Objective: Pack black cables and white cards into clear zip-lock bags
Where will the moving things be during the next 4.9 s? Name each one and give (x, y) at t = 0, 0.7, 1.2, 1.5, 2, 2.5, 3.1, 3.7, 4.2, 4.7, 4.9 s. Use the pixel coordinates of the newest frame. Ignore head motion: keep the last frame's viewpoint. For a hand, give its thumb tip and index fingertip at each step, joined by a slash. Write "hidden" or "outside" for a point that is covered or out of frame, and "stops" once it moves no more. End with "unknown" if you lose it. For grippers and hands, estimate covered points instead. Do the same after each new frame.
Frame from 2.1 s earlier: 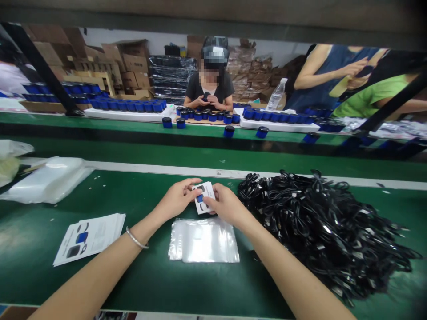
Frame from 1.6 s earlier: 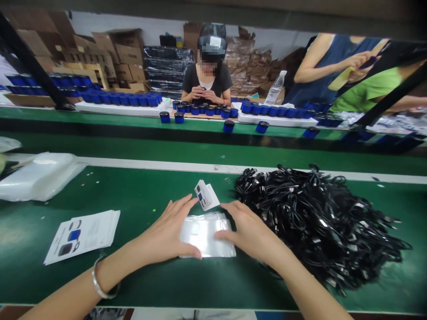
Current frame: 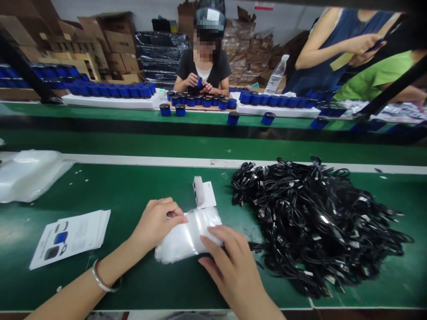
clear zip-lock bag: hidden hidden hidden hidden (187, 272) (188, 279) (191, 275) (192, 269) (192, 274) (187, 267) (186, 263)
folded white card: hidden hidden hidden hidden hidden hidden hidden hidden hidden (212, 236) (190, 314)
left hand: (186, 217)/(182, 222) (182, 211)/(183, 215) (180, 207)/(185, 210) (173, 210)/(177, 216) (186, 308)/(194, 293) (190, 292)/outside (190, 292)/(193, 312) (191, 285)/(187, 310) (181, 289)/(175, 305) (183, 274)/(179, 288) (181, 264)/(176, 284)
right hand: (207, 252)/(201, 236) (206, 222)/(204, 229) (206, 231)/(205, 212) (203, 225)/(200, 214) (192, 285)/(201, 300) (179, 302)/(196, 314) (195, 297)/(188, 290) (201, 287)/(193, 297) (203, 184)/(204, 190) (220, 232)/(224, 249) outside

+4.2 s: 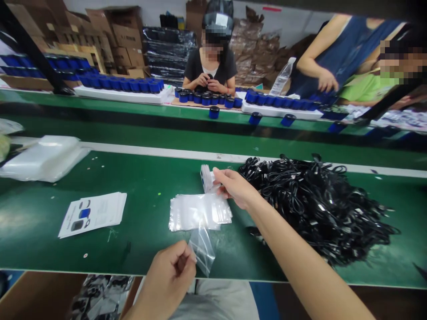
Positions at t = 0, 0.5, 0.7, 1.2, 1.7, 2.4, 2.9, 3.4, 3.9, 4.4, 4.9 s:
clear zip-lock bag: (203, 248) (200, 241) (199, 237) (188, 211) (203, 234) (196, 239) (190, 239) (188, 240) (186, 234) (188, 234) (195, 241)
folded white card: hidden (224, 214) (205, 273) (221, 266) (210, 248) (201, 246) (194, 244) (189, 242) (185, 237) (187, 234) (196, 238)
coiled black cable: (258, 232) (258, 232) (258, 232) (258, 232) (258, 232) (258, 232) (258, 232) (258, 232) (214, 248) (205, 245) (192, 244)
left hand: (194, 259)/(189, 271) (197, 245)/(193, 257) (195, 237)/(191, 253) (184, 226)/(185, 242) (203, 251)/(202, 270) (207, 271)/(207, 287) (197, 271)/(197, 287) (198, 269)/(197, 284) (198, 249)/(204, 260) (195, 242)/(195, 257) (201, 267)/(202, 281)
right hand: (213, 172)/(213, 179) (231, 211)/(235, 224) (222, 280)/(231, 299) (218, 273)/(209, 277) (222, 261)/(211, 267) (213, 272)/(202, 255) (210, 270)/(196, 269) (228, 252)/(221, 232) (235, 243)/(233, 229) (227, 267)/(223, 251) (212, 260)/(210, 263)

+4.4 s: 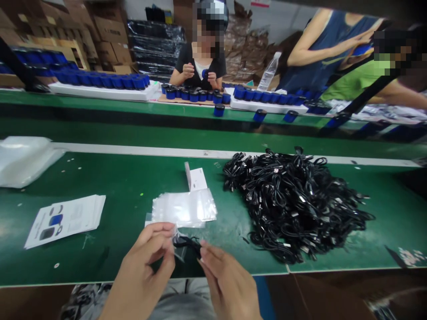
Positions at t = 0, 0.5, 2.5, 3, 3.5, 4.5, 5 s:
clear zip-lock bag: (167, 234) (173, 241) hidden hidden hidden hidden hidden
folded white card: (165, 234) (174, 238) hidden hidden hidden hidden hidden
coiled black cable: (187, 244) (174, 244) hidden hidden hidden hidden hidden
clear zip-lock bag: hidden hidden hidden hidden (171, 218) (166, 239) (166, 243)
left hand: (173, 242)/(174, 257) (177, 267)/(179, 282) unknown
right hand: (207, 265)/(200, 249) (191, 259)/(188, 262) (187, 229)/(180, 215) (188, 225)/(179, 230) (187, 225)/(185, 217) (167, 253)/(173, 264) (166, 260)/(173, 270)

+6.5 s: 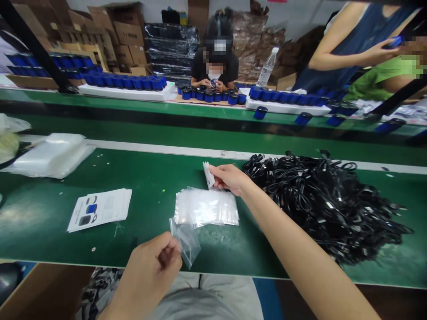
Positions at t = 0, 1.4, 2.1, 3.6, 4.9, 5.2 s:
clear zip-lock bag: (186, 242) (187, 235) (184, 232) (185, 240) (193, 238) (193, 239)
folded white card: hidden (212, 175) (224, 162) (194, 247) (192, 234) (189, 233)
coiled black cable: hidden hidden hidden hidden (258, 211) (238, 233)
left hand: (178, 247)/(174, 264) (185, 238)/(185, 248) (182, 234)/(181, 245) (196, 266)/(202, 270) (201, 248)/(202, 261) (201, 248)/(203, 260)
right hand: (207, 167)/(207, 168) (208, 165)/(214, 174) (235, 161)/(234, 171) (209, 254)/(207, 251) (253, 212)/(257, 207) (244, 219)/(239, 209)

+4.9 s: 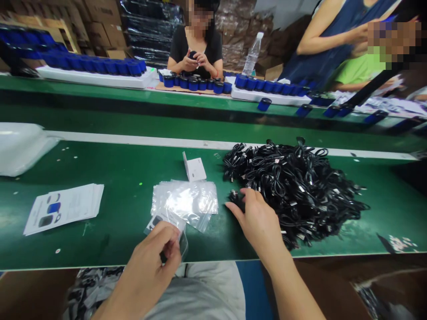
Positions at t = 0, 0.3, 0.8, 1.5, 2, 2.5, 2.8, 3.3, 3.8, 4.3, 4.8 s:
clear zip-lock bag: (168, 231) (168, 232) (162, 230) (176, 243) (173, 257) (176, 259) (176, 264) hidden hidden hidden hidden
folded white card: (166, 228) (164, 227) (160, 229) (173, 238) (172, 259) (175, 262) hidden hidden hidden hidden hidden
coiled black cable: (236, 199) (212, 222) (183, 253) (177, 242) (175, 258) (177, 261) (176, 264) hidden hidden hidden hidden
clear zip-lock bag: hidden hidden hidden hidden hidden hidden hidden (195, 218) (172, 233) (170, 231) (166, 230)
left hand: (176, 241)/(177, 253) (176, 240)/(177, 252) (171, 244)/(174, 252) (179, 266)/(180, 264) (171, 235)/(173, 236) (170, 240)/(170, 250) (174, 247)/(177, 261) unknown
right hand: (231, 201)/(236, 196) (218, 208)/(215, 198) (201, 259)/(185, 234) (189, 255)/(183, 264) (194, 246)/(193, 257) (194, 244)/(190, 255) (189, 248)/(185, 261) (209, 225)/(194, 218) (181, 231)/(180, 239) (160, 251)/(164, 261) (173, 253)/(170, 266)

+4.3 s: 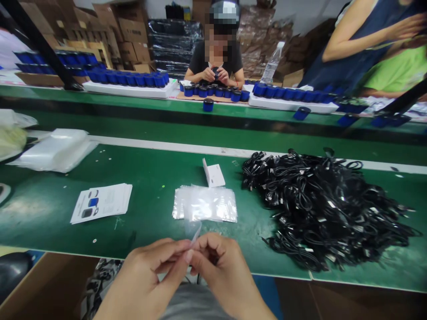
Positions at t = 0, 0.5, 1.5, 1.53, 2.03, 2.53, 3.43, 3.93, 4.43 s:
clear zip-lock bag: (194, 233) (190, 232) (181, 240) (181, 239) (166, 201) (183, 202) (187, 234) stops
folded white card: hidden hidden (210, 172) (211, 172) (178, 258) (190, 240) (189, 236) (190, 234) (191, 232)
left hand: (191, 254)/(197, 252) (189, 253)/(185, 268) (172, 238)/(164, 259) (172, 237)/(165, 258) (160, 213)/(162, 228) (175, 224)/(176, 232) unknown
right hand: (186, 251)/(188, 262) (197, 255)/(194, 267) (208, 165)/(208, 166) (210, 164)/(209, 166) (183, 255)/(183, 243) (200, 253)/(190, 245) (195, 244)/(197, 241) (232, 263)/(228, 233) (272, 220)/(278, 208)

